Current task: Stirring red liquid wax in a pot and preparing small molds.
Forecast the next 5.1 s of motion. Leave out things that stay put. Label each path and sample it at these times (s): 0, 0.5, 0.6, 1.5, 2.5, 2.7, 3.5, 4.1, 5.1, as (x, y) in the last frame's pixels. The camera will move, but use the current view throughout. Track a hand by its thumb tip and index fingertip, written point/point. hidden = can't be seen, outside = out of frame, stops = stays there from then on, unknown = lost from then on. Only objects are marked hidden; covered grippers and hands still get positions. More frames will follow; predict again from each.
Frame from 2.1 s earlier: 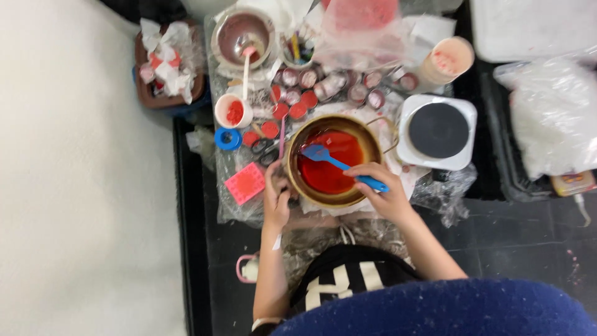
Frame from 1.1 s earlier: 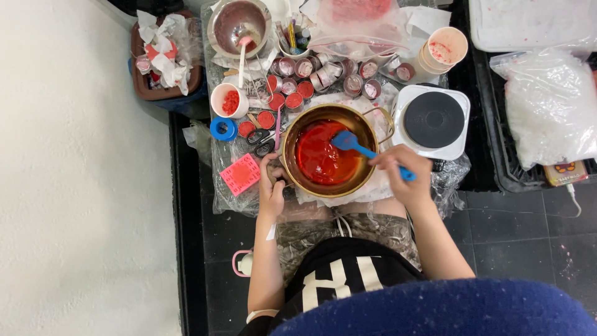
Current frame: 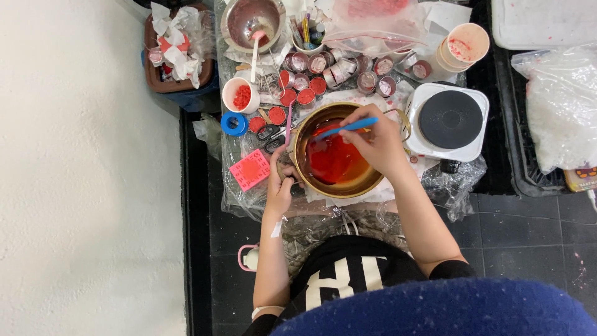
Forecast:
blue silicone spatula: (343, 129) (337, 127) (332, 132) (335, 131) (339, 126) (332, 134) (340, 147) (334, 162) (415, 154)
gold two-handled pot: (341, 149) (345, 150) (345, 150) (345, 150) (347, 150) (346, 149) (346, 149) (346, 147) (354, 148)
left hand: (292, 178)/(284, 146) (292, 177)/(284, 145) (293, 177)/(285, 144) (292, 178)/(281, 142) (293, 179)/(282, 142) (293, 179)/(282, 143) (295, 168)/(290, 150) (296, 168)/(288, 149) (321, 190)/(302, 180)
right hand: (345, 132)/(351, 121) (336, 128)/(335, 123) (332, 133)/(331, 127) (332, 129)/(335, 126) (340, 127)/(339, 120) (332, 138)/(329, 130) (341, 153)/(339, 146) (336, 168)/(332, 164) (413, 154)/(412, 152)

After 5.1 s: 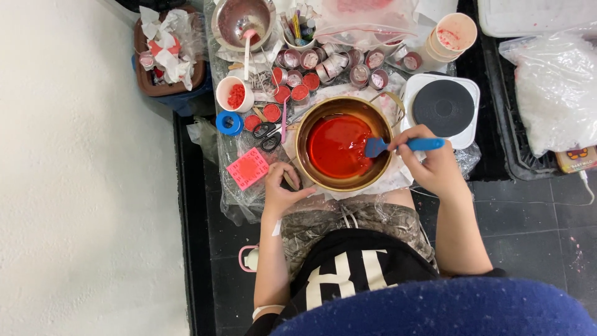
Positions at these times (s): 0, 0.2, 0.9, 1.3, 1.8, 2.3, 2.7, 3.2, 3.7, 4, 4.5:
blue silicone spatula: (403, 146) (400, 154) (403, 130) (386, 115) (405, 120) (368, 109) (367, 129) (374, 155) (382, 147) (388, 154) (372, 146)
left hand: (314, 188)/(295, 179) (316, 198)/(298, 190) (303, 158)/(292, 143) (301, 153)/(297, 136) (301, 152)/(297, 137) (302, 153)/(297, 139) (294, 148)/(290, 132) (297, 149)/(293, 136) stops
right hand: (401, 146)/(400, 144) (397, 157)/(397, 150) (398, 130)/(403, 124) (382, 116)/(386, 111) (401, 119)/(406, 115) (363, 111)/(368, 104) (368, 132)/(366, 128) (384, 144)/(377, 159) (387, 138)/(378, 144) (397, 136)/(388, 157) (368, 140)/(367, 147)

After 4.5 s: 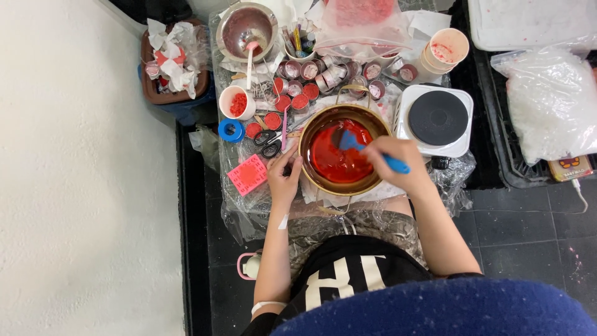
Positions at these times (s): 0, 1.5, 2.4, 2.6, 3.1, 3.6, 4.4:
blue silicone spatula: (373, 154) (354, 114) (354, 107) (353, 102) (339, 111) (345, 110) (325, 138)
right hand: (369, 149)/(368, 155) (351, 114)/(354, 109) (349, 104)/(354, 97) (348, 100)/(353, 93) (334, 111)/(338, 104) (343, 110)/(346, 102) (323, 141)/(323, 135)

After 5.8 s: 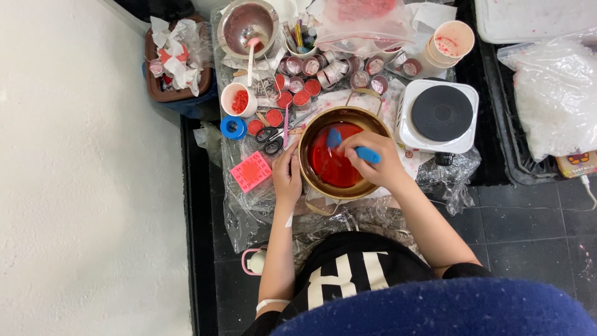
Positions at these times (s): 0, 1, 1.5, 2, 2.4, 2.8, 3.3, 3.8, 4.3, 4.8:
blue silicone spatula: (353, 147) (361, 168) (380, 163) (377, 149) (373, 149) (369, 151) (376, 156) (390, 135) (367, 128) (376, 128)
left hand: (296, 157)/(296, 143) (296, 156)/(296, 145) (296, 156)/(296, 145) (297, 156)/(296, 145) (297, 157)/(297, 146) (297, 156)/(297, 146) (300, 158)/(297, 146) (306, 161)/(301, 144) stops
right hand: (349, 151)/(348, 152) (352, 166)/(358, 174) (371, 154)/(377, 170) (368, 137)/(371, 152) (364, 143)/(365, 153) (360, 150)/(362, 159) (369, 154)/(367, 160) (386, 139)/(392, 134) (365, 133)/(368, 129) (373, 132)/(375, 129)

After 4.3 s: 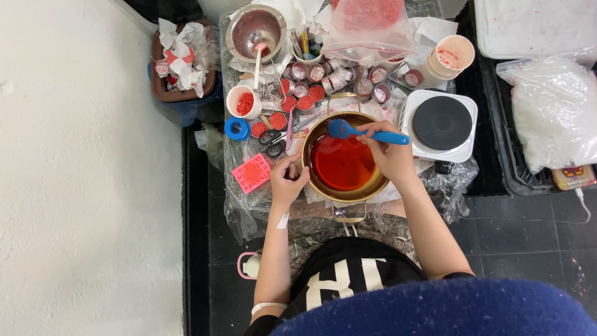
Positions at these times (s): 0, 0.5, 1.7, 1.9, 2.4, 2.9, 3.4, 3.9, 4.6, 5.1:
blue silicone spatula: (368, 133) (377, 134) (359, 139) (361, 138) (355, 139) (343, 141) (341, 155) (381, 144) (364, 126) (338, 131)
left hand: (307, 169)/(300, 152) (307, 169)/(300, 154) (307, 170)/(302, 154) (307, 169)/(301, 153) (308, 170)/(301, 153) (307, 169)/(301, 154) (297, 162)/(298, 146) (299, 161)/(298, 148) (307, 166)/(303, 161) (310, 167)/(303, 165)
right hand: (366, 138)/(369, 135) (374, 138)/(376, 135) (360, 142)/(361, 141) (359, 141)/(360, 139) (355, 143)/(355, 139) (347, 148)/(343, 144) (342, 162)/(342, 163) (384, 142)/(379, 142) (361, 125)/(361, 121) (337, 133)/(336, 127)

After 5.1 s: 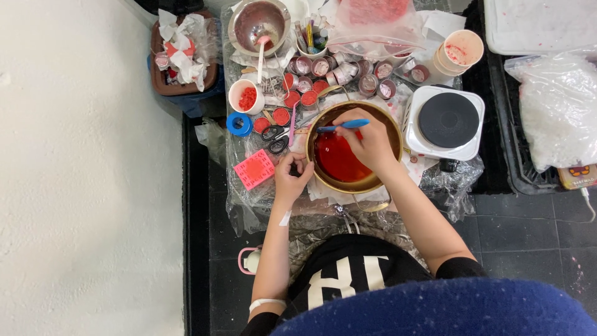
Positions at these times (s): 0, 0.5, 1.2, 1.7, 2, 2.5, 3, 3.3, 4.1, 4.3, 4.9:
blue silicone spatula: (341, 126) (354, 132) (394, 153) (397, 140) (384, 129) (338, 128) (322, 137) (322, 139) (393, 149) (401, 134) (383, 116)
gold two-handled pot: (354, 147) (357, 150) (351, 148) (338, 150) (336, 151) (337, 150) (340, 146) stops
left hand: (312, 163)/(305, 160) (311, 158)/(307, 154) (303, 141)/(307, 131) (296, 167)/(280, 163) (280, 151)/(274, 132) (283, 153)/(277, 132) (285, 152)/(279, 131) (286, 153)/(281, 133) (287, 161)/(281, 132) (293, 162)/(279, 138) (291, 169)/(289, 143)
right hand: (340, 128)/(340, 122) (351, 130)/(350, 130) (390, 150)/(388, 149) (391, 137)/(393, 136) (377, 129)/(382, 123) (335, 133)/(330, 125) (327, 149)/(314, 138) (330, 153)/(316, 143) (395, 137)/(387, 143) (394, 129)/(399, 129) (377, 115)/(380, 112)

